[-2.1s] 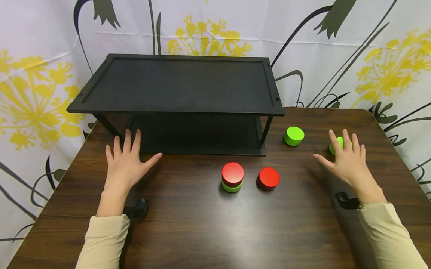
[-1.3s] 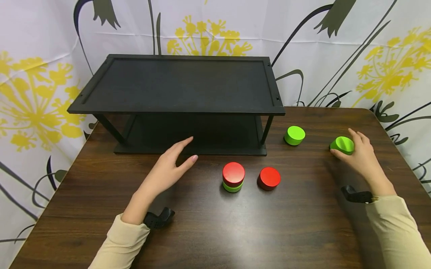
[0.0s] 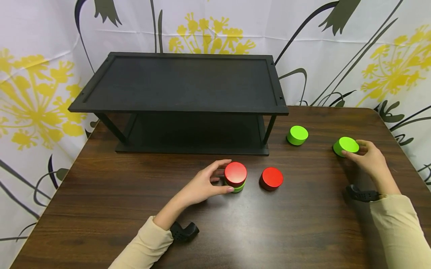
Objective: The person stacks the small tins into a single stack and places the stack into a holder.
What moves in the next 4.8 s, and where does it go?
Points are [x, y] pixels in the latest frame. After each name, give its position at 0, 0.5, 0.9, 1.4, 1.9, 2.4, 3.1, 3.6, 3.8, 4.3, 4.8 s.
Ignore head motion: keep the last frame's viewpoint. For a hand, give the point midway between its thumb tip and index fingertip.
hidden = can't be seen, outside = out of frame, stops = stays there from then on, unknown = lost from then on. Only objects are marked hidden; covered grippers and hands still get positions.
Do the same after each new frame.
green round tin: [345, 147] [345, 147] [344, 144] [341, 134] [327, 129] [298, 140] [272, 154] [261, 158] [257, 161] [248, 164] [241, 166]
right hand: [338, 146] [338, 146] [335, 143] [334, 134] [321, 130] [292, 141] [265, 153] [254, 157] [250, 159] [241, 163] [235, 165]

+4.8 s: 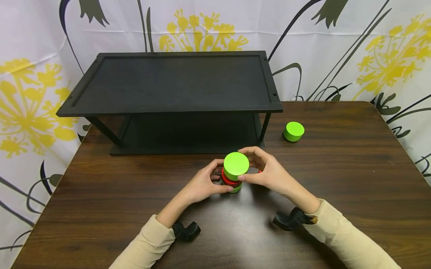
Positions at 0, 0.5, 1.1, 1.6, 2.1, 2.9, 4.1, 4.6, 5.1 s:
right hand: [230, 164] [227, 166] [228, 166] [228, 167] [228, 167] [237, 159] [258, 164] [262, 170] [261, 175]

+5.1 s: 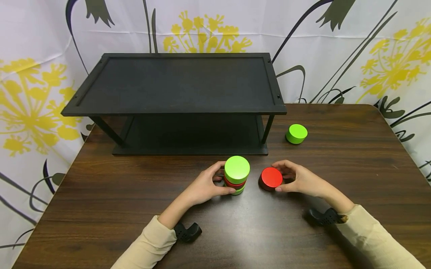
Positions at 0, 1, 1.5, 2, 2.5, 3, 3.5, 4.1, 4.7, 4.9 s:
red round tin: [271, 179] [272, 164] [272, 152] [265, 149] [253, 151] [242, 157] [239, 161] stops
right hand: [264, 177] [266, 163] [264, 150] [259, 147] [246, 150] [236, 156] [232, 160] stops

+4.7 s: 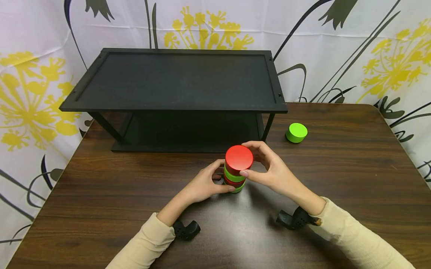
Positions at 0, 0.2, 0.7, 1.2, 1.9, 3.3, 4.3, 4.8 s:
right hand: [232, 159] [233, 159] [233, 160] [236, 158] [257, 146] [290, 131] stops

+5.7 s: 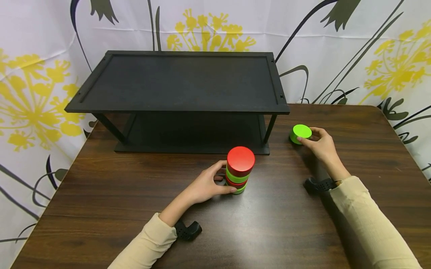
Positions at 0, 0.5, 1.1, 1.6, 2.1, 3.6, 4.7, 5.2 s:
green round tin: [300, 134] [309, 127] [312, 117] [314, 112] [317, 108] [254, 146] [243, 151] [242, 152]
right hand: [294, 132] [303, 124] [304, 116] [307, 111] [310, 107] [249, 144] [238, 151] [236, 154]

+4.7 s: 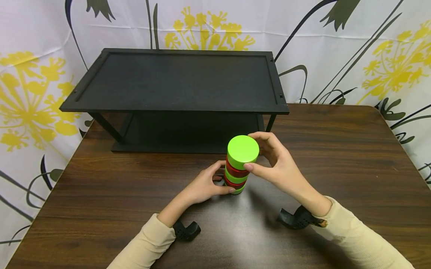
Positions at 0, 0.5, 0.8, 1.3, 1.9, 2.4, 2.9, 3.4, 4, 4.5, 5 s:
right hand: [237, 151] [235, 154] [235, 155] [235, 157] [235, 158] [235, 158] [234, 159] [234, 159] [234, 159] [233, 158] [234, 152]

